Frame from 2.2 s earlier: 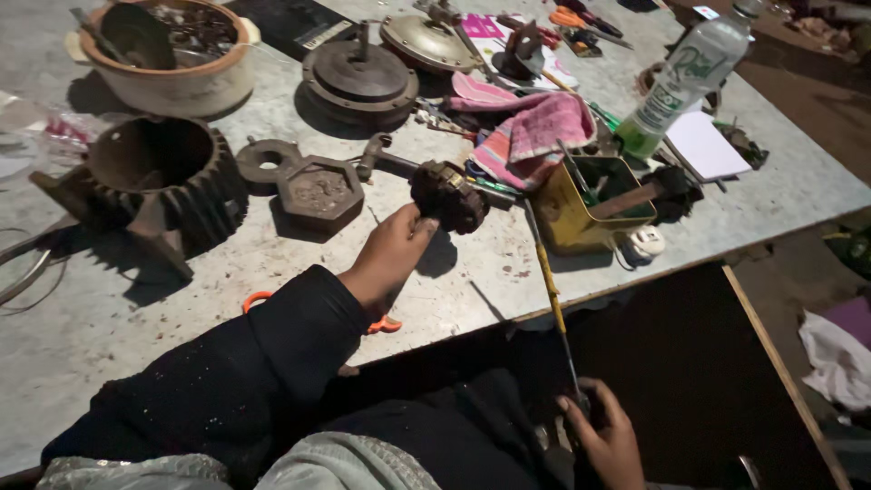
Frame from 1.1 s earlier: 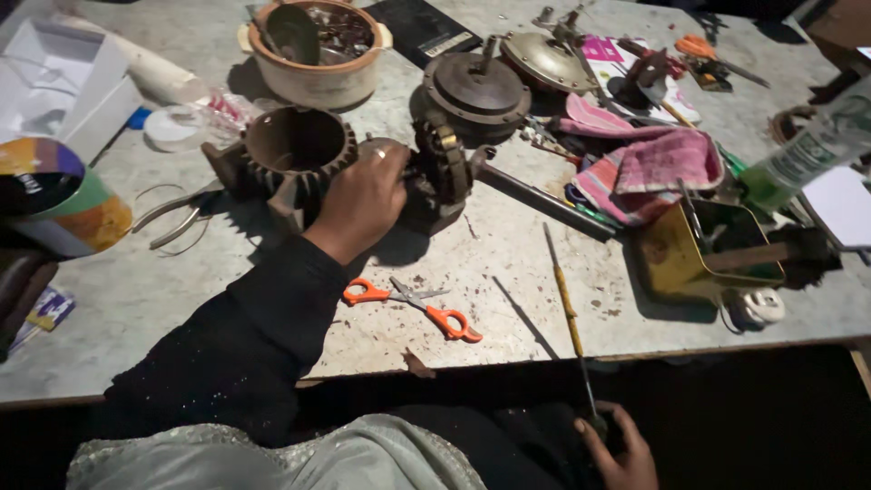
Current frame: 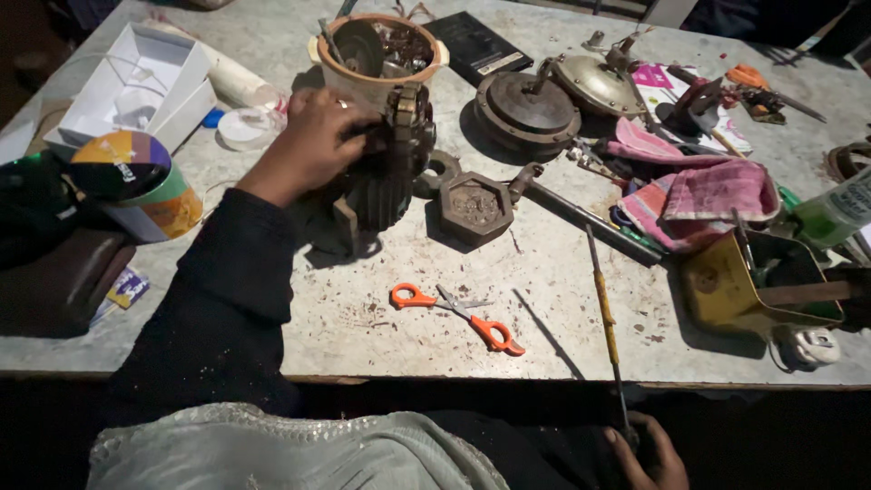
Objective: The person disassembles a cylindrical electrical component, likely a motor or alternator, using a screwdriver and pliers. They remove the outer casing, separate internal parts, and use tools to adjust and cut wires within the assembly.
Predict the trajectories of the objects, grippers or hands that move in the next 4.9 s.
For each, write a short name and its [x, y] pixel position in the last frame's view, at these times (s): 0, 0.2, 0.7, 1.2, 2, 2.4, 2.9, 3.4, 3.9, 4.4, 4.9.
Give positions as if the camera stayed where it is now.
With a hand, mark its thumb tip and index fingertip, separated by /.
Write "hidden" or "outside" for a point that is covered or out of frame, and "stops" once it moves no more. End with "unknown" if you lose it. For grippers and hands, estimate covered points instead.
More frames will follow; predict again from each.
motor stator with copper coils and shaft: [406, 131] [391, 138] [376, 135] [376, 135] [403, 150] [380, 165] [455, 213] [465, 222] [463, 219] [463, 222] [458, 214]
long screwdriver with green handle and yellow sleeve: [614, 354] [615, 358] [604, 353] [605, 355] [595, 346] [589, 353] [580, 350] [554, 364] [556, 357] [571, 358] [550, 327]
finned cylindrical motor housing: [365, 193] [365, 193] [365, 193] [365, 193] [365, 193] [362, 205] [424, 265] [417, 269] stops
left hand: [363, 146]/[372, 117] [346, 143]/[360, 120] [346, 145]/[356, 123] [348, 152]/[339, 106] [376, 112]/[351, 114] [367, 101]/[360, 127] [438, 156]/[412, 186] [450, 281]/[497, 172] [463, 273]/[484, 181] [466, 272]/[491, 178] [453, 267]/[477, 176]
right hand: [610, 436]/[620, 419] [611, 440]/[622, 423] [604, 438]/[615, 422] [602, 439]/[614, 421] [597, 431]/[607, 412] [593, 438]/[605, 420] [588, 437]/[597, 417] [589, 466]/[597, 440] [593, 461]/[602, 433] [614, 458]/[626, 432] [578, 416]/[586, 393]

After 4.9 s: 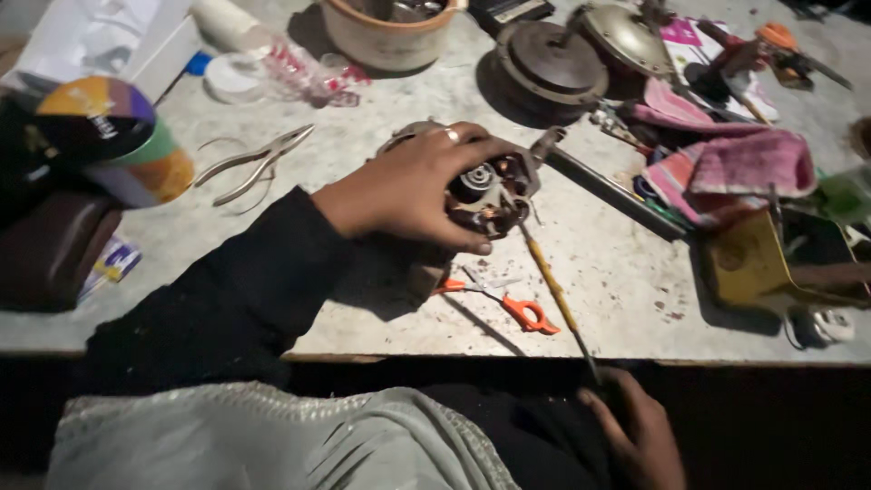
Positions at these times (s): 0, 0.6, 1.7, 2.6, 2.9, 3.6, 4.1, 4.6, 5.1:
motor stator with copper coils and shaft: [483, 191] [479, 176] [465, 182] [473, 184] [470, 182] [470, 182] [481, 177] [431, 158] [428, 170]
long screwdriver with green handle and yellow sleeve: [565, 310] [562, 303] [562, 287] [540, 298] [537, 295] [536, 275] [561, 283] [529, 273] [519, 277]
finned cylindrical motor housing: [429, 256] [429, 256] [429, 256] [429, 256] [429, 256] [429, 256] [429, 256] [436, 234] [434, 233]
orange-handled scissors: [493, 295] [493, 295] [493, 295] [493, 295] [493, 295] [535, 280] [583, 238] stops
left hand: [474, 250]/[507, 148] [499, 233]/[477, 100] [490, 234]/[471, 120] [495, 239]/[478, 120] [492, 240]/[473, 122] [493, 233]/[473, 118] [503, 234]/[484, 109] [455, 216]/[429, 52] [451, 224]/[430, 78]
right hand: [586, 400]/[596, 377] [604, 383]/[574, 390] outside/[560, 418] [534, 395]/[571, 339] [549, 405]/[580, 360] [538, 325]/[559, 279] [573, 373]/[595, 342] [560, 361]/[568, 321] [553, 366]/[560, 327]

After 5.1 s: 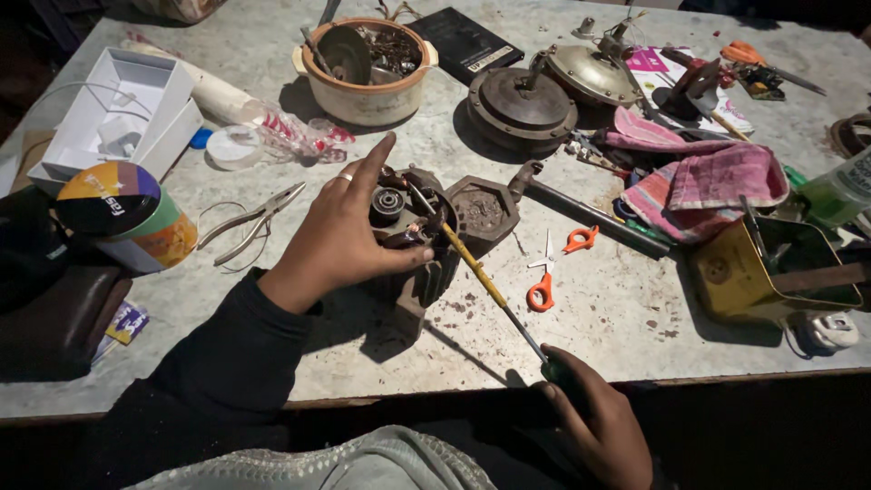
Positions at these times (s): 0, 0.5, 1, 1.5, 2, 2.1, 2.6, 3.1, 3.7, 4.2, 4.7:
motor stator with copper coils and shaft: [396, 212] [425, 221] [461, 242] [460, 242] [476, 243] [470, 244] [470, 247] [468, 236] [463, 241] stops
long screwdriver with green handle and yellow sleeve: [501, 302] [526, 309] [564, 334] [543, 342] [555, 343] [550, 343] [553, 342] [534, 339] [622, 343] [666, 329] [607, 276]
finned cylindrical motor housing: [408, 269] [432, 263] [458, 286] [454, 292] stops
left hand: [425, 259]/[388, 130] [455, 269]/[413, 147] [486, 300]/[465, 176] [489, 293]/[459, 165] [497, 297]/[477, 163] [490, 299]/[472, 167] [492, 309]/[477, 172] [490, 285]/[470, 177] [488, 292]/[459, 165] [481, 312]/[463, 171] [478, 297]/[447, 154]
right hand: [545, 389]/[550, 348] [581, 404]/[583, 361] [623, 428]/[621, 382] [572, 430]/[577, 396] [580, 430]/[583, 395] [579, 432]/[581, 396] [584, 425]/[586, 386] [562, 423]/[544, 400] [735, 468]/[695, 385] [763, 442]/[733, 365] [641, 321]/[627, 280]

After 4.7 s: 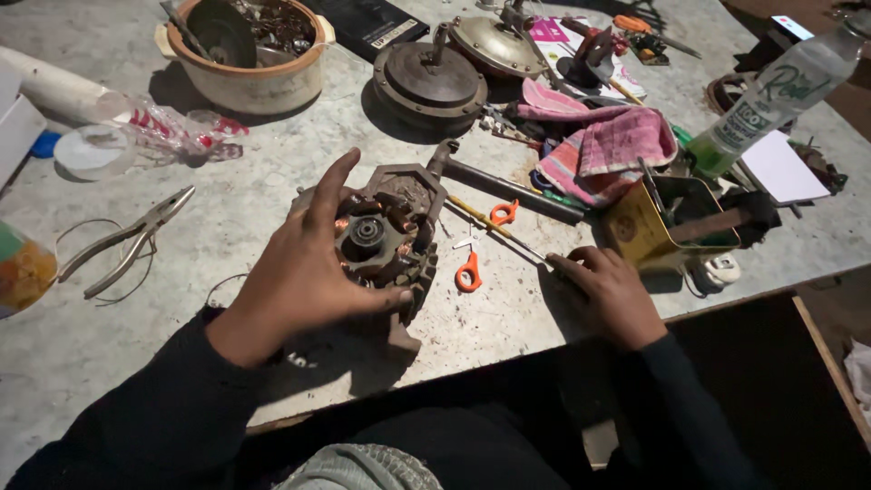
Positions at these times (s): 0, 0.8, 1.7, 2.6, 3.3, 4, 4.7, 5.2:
motor stator with copper coils and shaft: [377, 242] [371, 239] [377, 248] [381, 251] [236, 222] [322, 237] [398, 263] [400, 257]
finned cylindrical motor housing: [370, 297] [370, 297] [370, 297] [370, 297] [355, 294] [235, 164] [220, 177] [220, 177]
flat metal ring: [314, 211] [314, 211] [314, 211] [314, 211] [318, 180] [322, 141] [316, 147] [316, 147]
left hand: [406, 300]/[352, 147] [398, 307]/[350, 158] [400, 311]/[360, 165] [407, 314]/[363, 171] [324, 291]/[134, 129] [381, 303]/[273, 141] [411, 331]/[367, 198] [418, 327]/[355, 177]
right hand: [569, 292]/[552, 255] [594, 207]/[589, 185] [594, 183]/[598, 171] [452, 302]/[459, 243] [411, 385]/[432, 269] [371, 256]/[352, 208] [456, 269]/[423, 241] [474, 222]/[441, 235]

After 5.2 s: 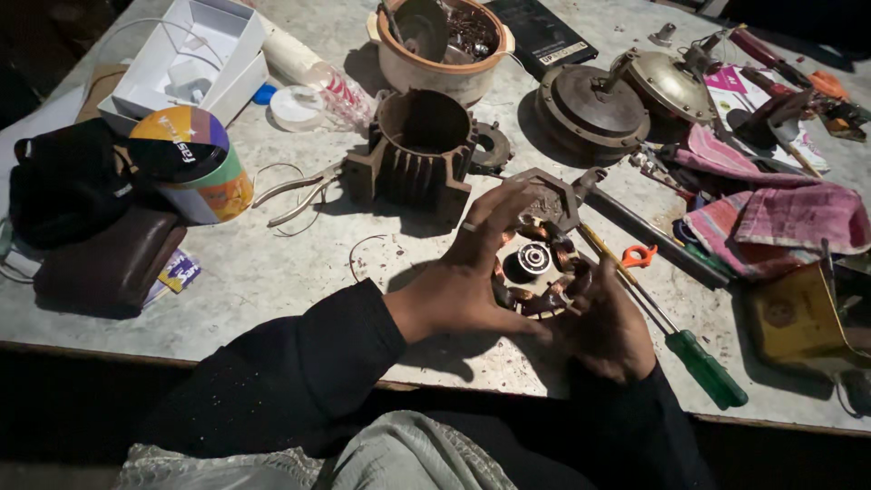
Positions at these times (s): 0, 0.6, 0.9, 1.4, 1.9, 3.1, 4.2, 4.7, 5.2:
motor stator with copper coils and shaft: [535, 269] [543, 253] [537, 236] [438, 130] [328, 95] [427, 167] [441, 211] [448, 210] [469, 229]
metal long-nose pliers: [305, 189] [305, 189] [305, 189] [305, 189] hidden [438, 272] [550, 262] [529, 305] [541, 304]
left hand: [544, 340]/[533, 186] [525, 316]/[524, 219] [514, 311]/[503, 199] [425, 193]/[423, 155] [346, 137]/[374, 136] [430, 194]/[436, 153] [430, 222]/[441, 207] [399, 188]/[468, 196] [449, 231]/[483, 238]
right hand: [611, 257]/[571, 259] [613, 252]/[582, 253] [614, 234]/[577, 231] [512, 156]/[500, 163] [346, 269]/[336, 251] [474, 297]/[466, 257] [569, 285]/[572, 275] [557, 323]/[531, 301] [567, 322]/[543, 305]

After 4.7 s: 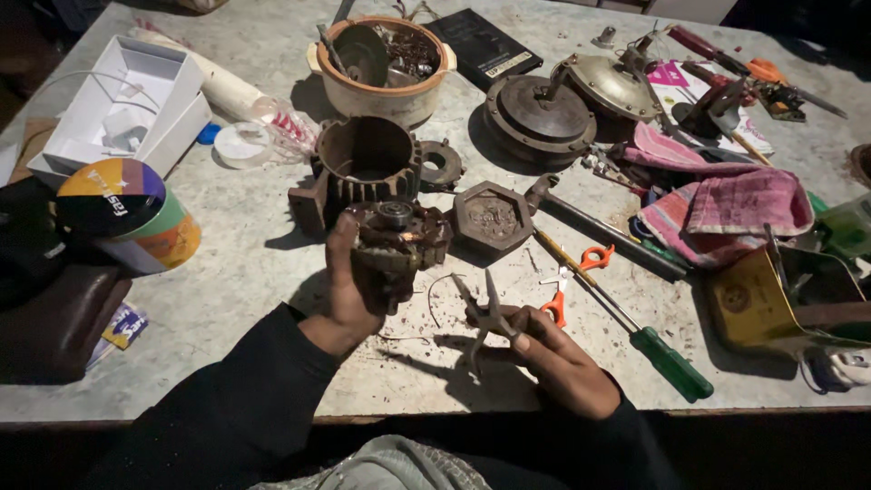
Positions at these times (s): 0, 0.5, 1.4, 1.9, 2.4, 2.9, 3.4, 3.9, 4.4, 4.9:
motor stator with copper coils and shaft: [395, 234] [421, 249] [434, 276] [439, 272] [441, 269] [411, 241] [364, 220] [388, 225] [395, 223] [395, 218]
metal long-nose pliers: [487, 320] [501, 317] [503, 327] [493, 331] [504, 322] [489, 256] [442, 216] [459, 266] [474, 259] [469, 224]
left hand: [340, 217]/[415, 217] [399, 255]/[438, 257] [424, 305]/[438, 266] [409, 272]/[453, 276] [446, 298]/[447, 282] [414, 253]/[423, 214] [344, 228]/[375, 214] [368, 231]/[408, 240] [392, 231]/[419, 225] [356, 226]/[394, 194]
right hand: [518, 334]/[494, 314] [528, 333]/[506, 317] [507, 358]/[496, 359] [517, 356]/[490, 393] [499, 351]/[496, 352] [502, 276]/[503, 255] [450, 235]/[455, 202] [467, 308]/[465, 322] [463, 289]/[467, 284] [462, 235]/[483, 216]

